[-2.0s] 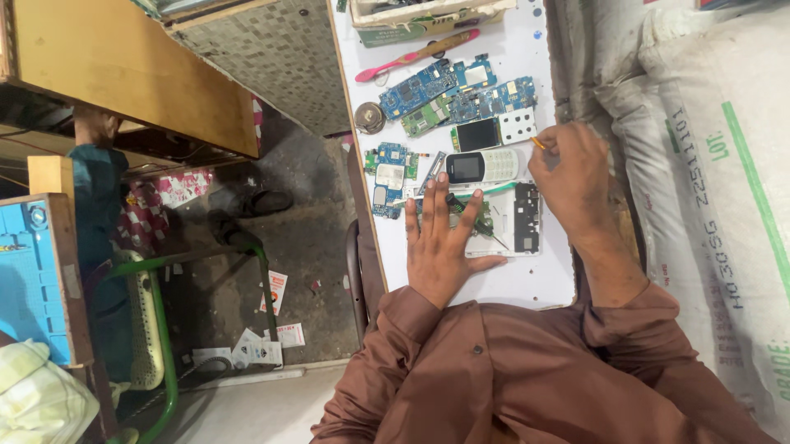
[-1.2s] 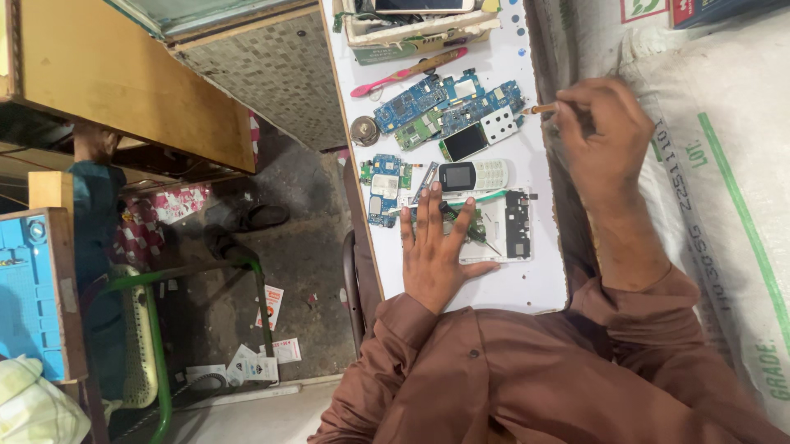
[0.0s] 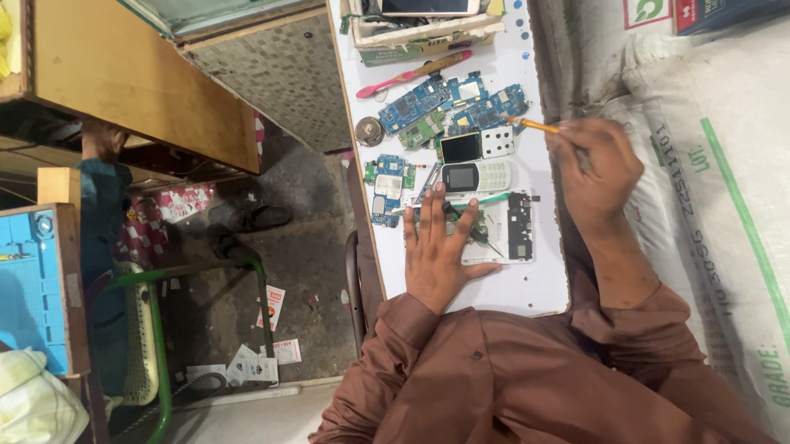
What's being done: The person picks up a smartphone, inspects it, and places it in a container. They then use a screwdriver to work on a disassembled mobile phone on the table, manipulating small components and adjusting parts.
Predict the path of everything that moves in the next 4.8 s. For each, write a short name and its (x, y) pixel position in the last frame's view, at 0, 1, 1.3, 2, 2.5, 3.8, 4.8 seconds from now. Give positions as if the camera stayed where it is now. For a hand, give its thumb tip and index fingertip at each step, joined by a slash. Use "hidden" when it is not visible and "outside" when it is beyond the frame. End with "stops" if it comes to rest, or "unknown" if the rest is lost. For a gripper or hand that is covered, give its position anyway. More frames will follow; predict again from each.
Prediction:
orange precision screwdriver: (533, 125) (508, 125) (528, 124) (611, 207) (599, 182) (564, 194) (545, 194)
right hand: (551, 137)/(564, 135) (526, 127)/(533, 124) (562, 132)/(571, 127) (642, 164)/(628, 161) (620, 163)/(614, 149) (557, 196)/(581, 176) (531, 200)/(553, 183)

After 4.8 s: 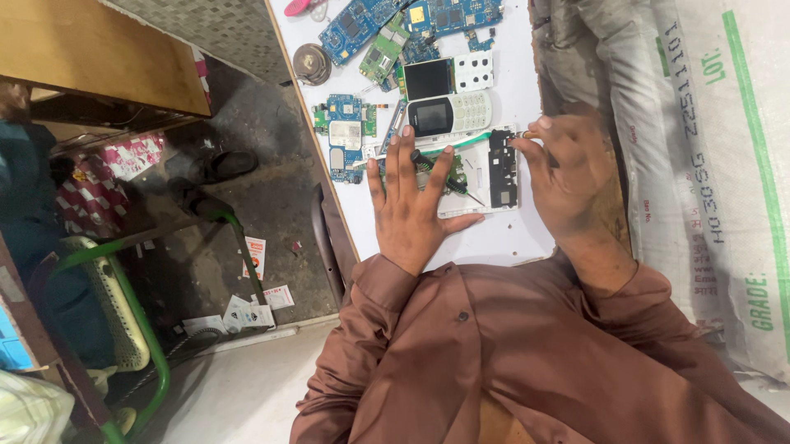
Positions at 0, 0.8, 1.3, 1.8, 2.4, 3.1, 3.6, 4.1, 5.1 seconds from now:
right hand: (514, 140)/(541, 122) (527, 146)/(532, 142) (522, 149)/(544, 131) (541, 137)/(551, 124) (529, 140)/(539, 130) (519, 141)/(538, 127) (533, 139)/(532, 132) (511, 140)/(532, 129) (545, 134)/(552, 113)

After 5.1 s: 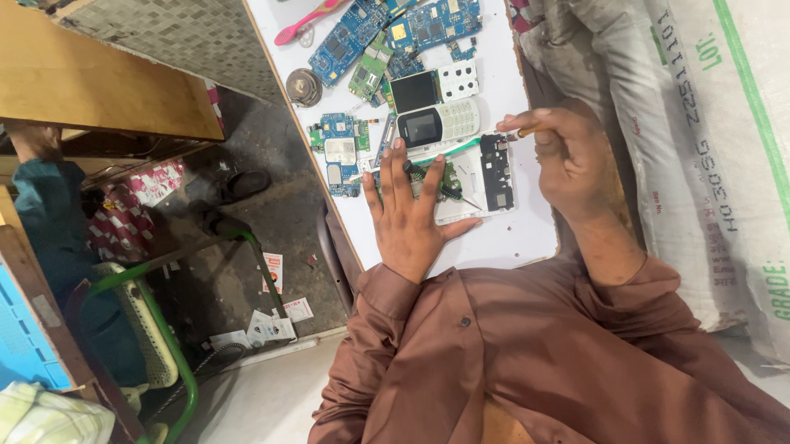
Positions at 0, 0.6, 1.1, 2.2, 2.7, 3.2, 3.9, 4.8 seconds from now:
right hand: (531, 135)/(535, 114) (529, 129)/(528, 120) (513, 135)/(523, 126) (529, 145)/(538, 124) (532, 136)/(543, 121) (534, 136)/(532, 126) (514, 138)/(519, 119) (516, 138)/(540, 119)

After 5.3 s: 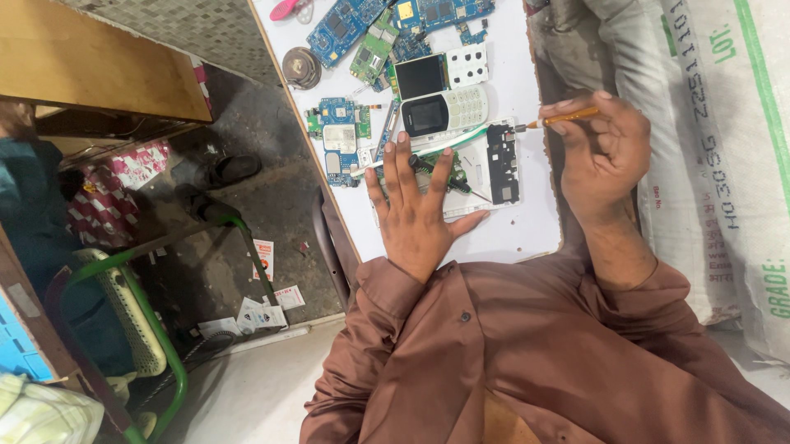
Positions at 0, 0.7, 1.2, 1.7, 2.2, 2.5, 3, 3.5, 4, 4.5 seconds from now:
orange precision screwdriver: (559, 118) (547, 123) (531, 128) (589, 98) (522, 133) (520, 132) (511, 137) (516, 151) (487, 208) (506, 203)
right hand: (559, 121)/(594, 91) (543, 126)/(568, 105) (522, 131)/(545, 109) (562, 118)/(592, 81) (510, 135)/(518, 128) (516, 135)/(518, 127) (517, 138)/(519, 126) (519, 155)/(520, 145) (493, 210)/(488, 200) (507, 202)/(498, 193)

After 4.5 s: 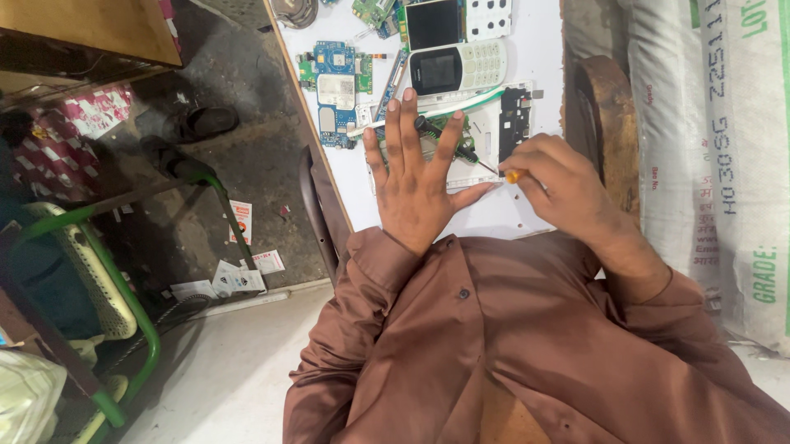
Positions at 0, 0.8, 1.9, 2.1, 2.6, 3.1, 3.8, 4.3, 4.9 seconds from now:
orange precision screwdriver: (513, 175) (591, 119) (572, 117) (572, 117) (547, 113) (538, 112) (539, 113) (544, 105) (546, 105)
right hand: (514, 175)/(506, 164) (574, 124)/(617, 82) (557, 116)/(590, 97) (555, 115)/(588, 96) (532, 120)/(558, 107) (543, 118)/(559, 104) (545, 112)/(564, 99) (547, 105)/(564, 85) (544, 116)/(553, 95)

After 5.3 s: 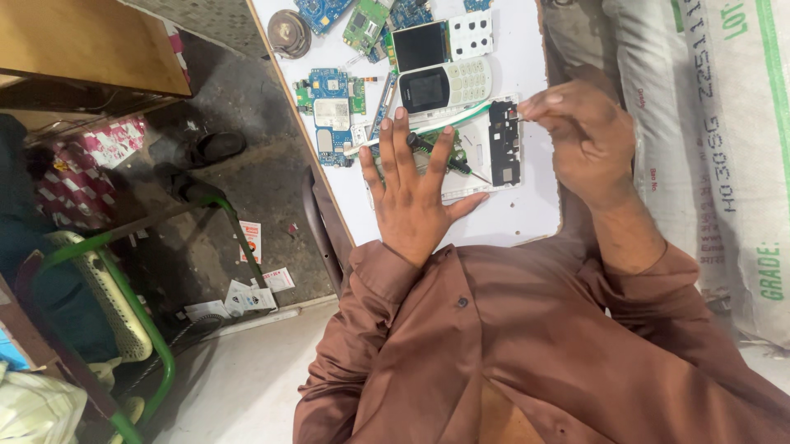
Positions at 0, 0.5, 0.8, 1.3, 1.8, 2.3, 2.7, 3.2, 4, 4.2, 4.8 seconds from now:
orange precision screwdriver: (525, 118) (525, 117) (532, 115) (527, 117) (528, 116) (561, 108) (619, 109) (563, 148) (504, 204) (501, 202) (527, 186)
right hand: (534, 119)/(547, 100) (540, 124)/(551, 99) (527, 118)/(548, 99) (518, 123)/(531, 108) (522, 118)/(535, 101) (553, 107)/(580, 79) (622, 110)/(665, 72) (548, 147)/(554, 131) (496, 202)/(496, 191) (491, 202)/(490, 191) (519, 179)/(512, 170)

